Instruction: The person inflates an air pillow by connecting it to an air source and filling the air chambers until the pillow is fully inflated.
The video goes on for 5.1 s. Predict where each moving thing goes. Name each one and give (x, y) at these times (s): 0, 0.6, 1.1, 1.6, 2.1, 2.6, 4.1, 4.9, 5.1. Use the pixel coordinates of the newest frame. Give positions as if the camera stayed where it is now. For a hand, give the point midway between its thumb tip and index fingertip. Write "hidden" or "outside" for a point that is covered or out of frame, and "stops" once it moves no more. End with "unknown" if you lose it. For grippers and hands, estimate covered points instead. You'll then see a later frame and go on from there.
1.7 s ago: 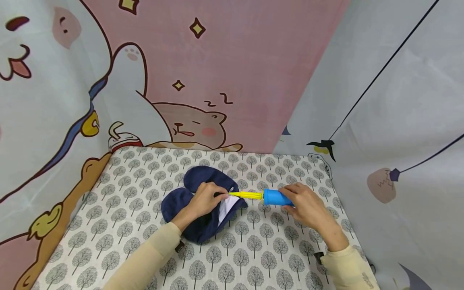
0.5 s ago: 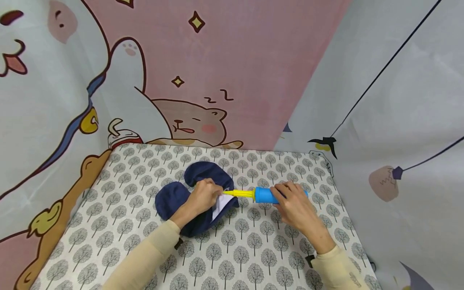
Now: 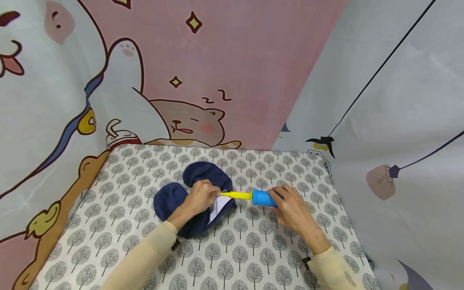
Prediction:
blue and yellow hand pump: (259, 197) (261, 197) (260, 197) (265, 196) (283, 194) (279, 192) (289, 192) (266, 193) (259, 193)
left hand: (225, 193) (241, 192) (253, 196) stops
right hand: (275, 200) (276, 200) (275, 199) (281, 197) (300, 195) (296, 194) (306, 192) (282, 194) (274, 195)

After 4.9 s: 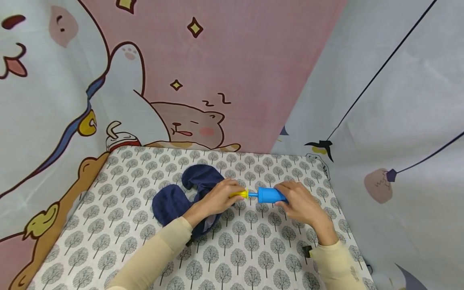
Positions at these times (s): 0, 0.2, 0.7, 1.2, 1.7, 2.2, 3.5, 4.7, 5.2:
blue and yellow hand pump: (265, 195) (257, 196) (273, 196) (288, 196) (271, 197) (256, 199) (268, 197) (286, 198) (277, 198)
right hand: (281, 196) (273, 197) (290, 197) (304, 196) (287, 198) (271, 200) (284, 198) (303, 198) (294, 199)

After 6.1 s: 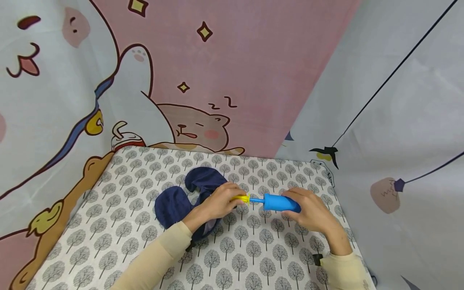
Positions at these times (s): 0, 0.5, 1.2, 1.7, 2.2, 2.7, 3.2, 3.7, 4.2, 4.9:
blue and yellow hand pump: (270, 202) (294, 203) (270, 202) (259, 201) (283, 202) (289, 201) (271, 200) (258, 202) (283, 203) (277, 200)
right hand: (288, 204) (311, 205) (286, 204) (275, 203) (301, 203) (307, 202) (287, 201) (274, 204) (300, 204) (293, 202)

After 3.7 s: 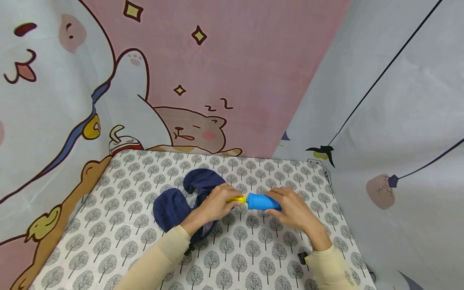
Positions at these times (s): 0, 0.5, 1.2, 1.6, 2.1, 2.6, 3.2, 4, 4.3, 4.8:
blue and yellow hand pump: (256, 201) (280, 202) (275, 199) (259, 201) (271, 201) (283, 202) (262, 201) (279, 202) (291, 201) (272, 202)
right hand: (272, 204) (297, 203) (290, 200) (274, 202) (288, 203) (300, 203) (276, 202) (295, 203) (306, 203) (288, 203)

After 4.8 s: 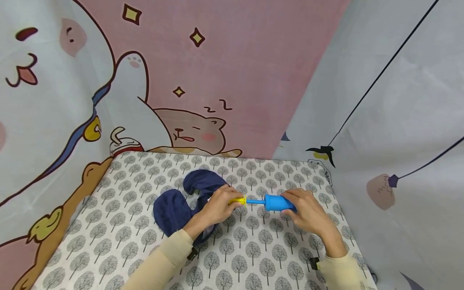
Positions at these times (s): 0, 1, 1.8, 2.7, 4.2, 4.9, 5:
blue and yellow hand pump: (272, 203) (277, 202) (274, 201) (266, 200) (256, 202) (276, 203) (281, 202)
right hand: (287, 203) (293, 203) (289, 201) (281, 201) (269, 204) (292, 204) (298, 203)

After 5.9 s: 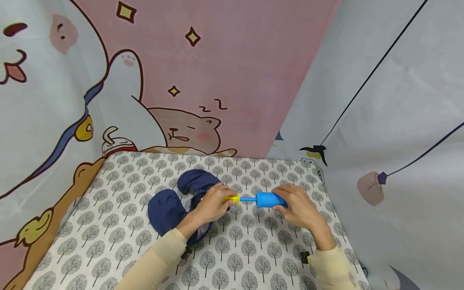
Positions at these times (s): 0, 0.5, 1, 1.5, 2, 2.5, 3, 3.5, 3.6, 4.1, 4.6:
blue and yellow hand pump: (264, 200) (251, 201) (267, 201) (284, 201) (273, 202) (254, 202) (260, 202) (279, 200) (282, 199) (273, 203) (254, 202)
right hand: (278, 200) (264, 203) (283, 202) (300, 200) (289, 202) (268, 203) (274, 203) (296, 201) (299, 200) (287, 203) (268, 203)

